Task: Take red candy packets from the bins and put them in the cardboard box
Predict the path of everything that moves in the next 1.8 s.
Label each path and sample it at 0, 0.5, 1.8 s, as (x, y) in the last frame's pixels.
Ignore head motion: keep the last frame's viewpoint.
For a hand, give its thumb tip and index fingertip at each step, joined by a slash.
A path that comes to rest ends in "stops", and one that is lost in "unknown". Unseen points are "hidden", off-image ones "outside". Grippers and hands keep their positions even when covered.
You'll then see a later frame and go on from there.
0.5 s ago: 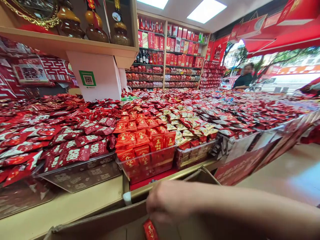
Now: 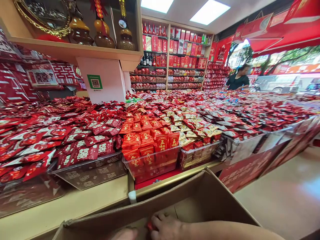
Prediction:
red candy packet with gold characters: (150, 226) hidden (159, 212)

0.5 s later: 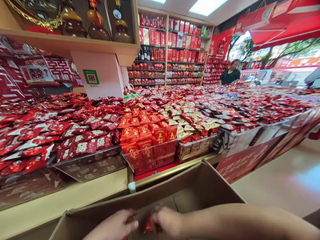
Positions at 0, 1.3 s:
left hand: (139, 222)/(142, 215) (152, 198)/(154, 190)

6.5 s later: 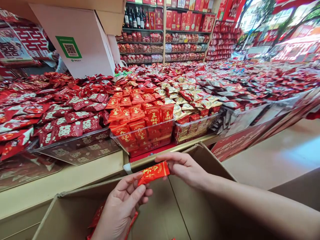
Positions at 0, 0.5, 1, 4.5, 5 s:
red candy packet with gold characters: (154, 173) (153, 177) (153, 185) hidden hidden
left hand: (144, 184)/(142, 174) (151, 187)/(140, 172) (151, 188)/(150, 179) unknown
right hand: (166, 168)/(158, 164) (160, 185)/(158, 158) (159, 181)/(160, 177) (135, 104)/(128, 109) unknown

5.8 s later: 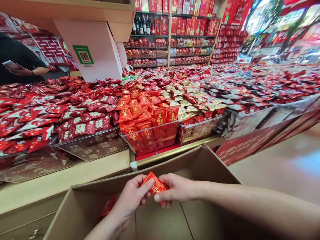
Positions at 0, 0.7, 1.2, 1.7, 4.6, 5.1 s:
red candy packet with gold characters: (155, 186) (153, 177) (147, 175) (145, 188) hidden hidden
left hand: (153, 178)/(156, 184) (145, 174)/(149, 171) (146, 175)/(141, 167) (143, 174)/(147, 174) unknown
right hand: (155, 202)/(156, 195) (157, 185)/(148, 175) (153, 184)/(156, 184) (154, 186)/(153, 196) (133, 88)/(136, 86) (132, 123)/(134, 127)

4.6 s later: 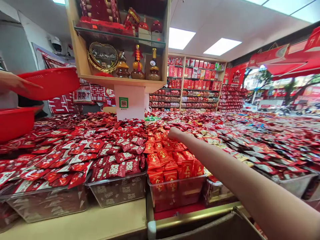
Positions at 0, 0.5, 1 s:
right hand: (164, 133)/(166, 130) (175, 175)/(174, 178) outside

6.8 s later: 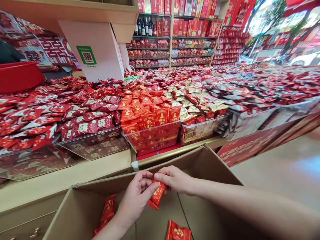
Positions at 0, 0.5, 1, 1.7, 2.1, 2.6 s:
red candy packet with gold characters: (157, 193) (155, 182) (156, 181) (143, 136) (131, 123) (132, 124)
left hand: (158, 182)/(154, 177) (148, 178)/(156, 175) (161, 191)/(154, 175) (139, 171)/(143, 164) (135, 171)/(136, 166) (133, 169)/(134, 162)
right hand: (155, 174)/(159, 185) (162, 167)/(155, 177) (161, 171)/(163, 168) (149, 135)/(156, 136) (127, 117)/(127, 115) (128, 121)/(129, 116)

